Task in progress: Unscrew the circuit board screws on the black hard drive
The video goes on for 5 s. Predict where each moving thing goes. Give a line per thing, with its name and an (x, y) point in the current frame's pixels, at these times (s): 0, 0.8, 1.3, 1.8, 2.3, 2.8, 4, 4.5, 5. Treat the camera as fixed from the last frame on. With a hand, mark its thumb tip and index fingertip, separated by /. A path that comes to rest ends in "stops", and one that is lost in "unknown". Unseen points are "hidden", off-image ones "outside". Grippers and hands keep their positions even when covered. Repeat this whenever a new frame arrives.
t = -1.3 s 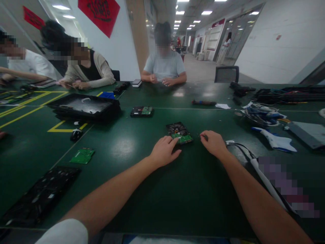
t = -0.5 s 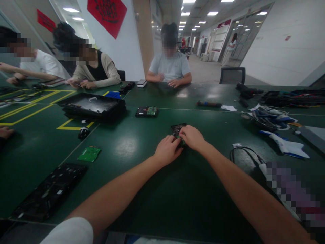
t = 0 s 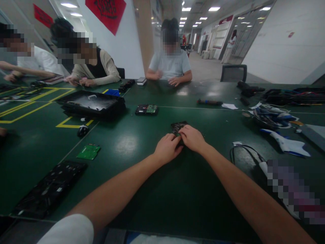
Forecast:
small yellow and black screwdriver: hidden (193, 132) (187, 130) (171, 126) (168, 124) (177, 102) (178, 116) stops
left hand: (182, 146)/(181, 138) (182, 146)/(182, 138) (187, 146)/(183, 138) (174, 132)/(174, 131) (171, 129)/(171, 129) (182, 106)/(179, 90) (181, 120)/(183, 109) (181, 120)/(183, 109) (182, 120)/(185, 109)
right hand: (182, 132)/(179, 133) (188, 127)/(185, 125) (179, 130)/(181, 124) (189, 134)/(186, 131) (187, 144)/(186, 141) (187, 145)/(186, 139) stops

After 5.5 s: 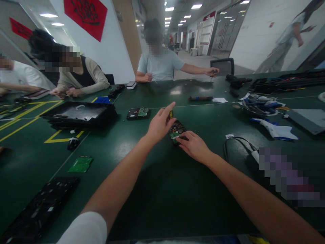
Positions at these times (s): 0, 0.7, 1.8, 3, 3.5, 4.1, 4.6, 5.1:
left hand: (173, 119)/(174, 104) (172, 119)/(176, 108) (172, 108)/(170, 110) (171, 111)/(173, 113) (170, 111)/(171, 111) (170, 110)/(171, 111) (170, 110)/(171, 111) (172, 108)/(173, 112)

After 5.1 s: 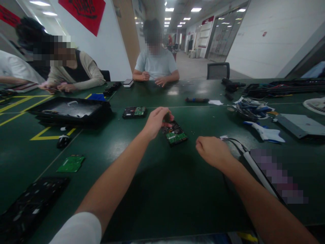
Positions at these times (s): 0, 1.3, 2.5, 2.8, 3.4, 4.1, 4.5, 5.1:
right hand: (198, 141)/(198, 145) (179, 141)/(179, 137) stops

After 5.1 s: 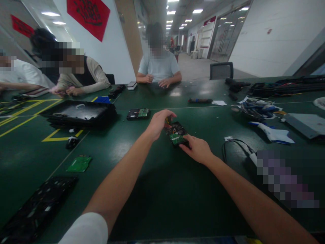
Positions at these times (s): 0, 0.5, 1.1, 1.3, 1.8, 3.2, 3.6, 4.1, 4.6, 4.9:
small yellow and black screwdriver: (169, 121) (170, 121) (170, 114) (172, 114) (173, 116) (172, 115) (171, 114) (169, 114) (171, 113) (171, 116)
left hand: (171, 112)/(174, 116) (175, 112)/(176, 114) (172, 114)/(176, 109) (173, 116)/(174, 108) (178, 118)/(179, 110) (178, 118)/(172, 110) (170, 114)/(174, 108) (176, 116)/(169, 111) (174, 115)/(173, 109) (179, 117)/(173, 113)

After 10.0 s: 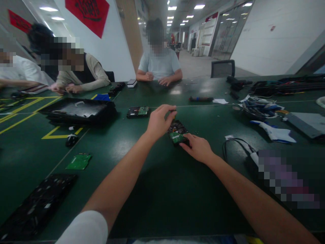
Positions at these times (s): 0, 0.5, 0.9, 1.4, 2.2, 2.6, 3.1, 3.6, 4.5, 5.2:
small yellow and black screwdriver: (171, 114) (169, 114) (171, 114) (173, 114) (171, 118) (169, 119) (169, 119) (170, 119) (174, 120) (171, 119)

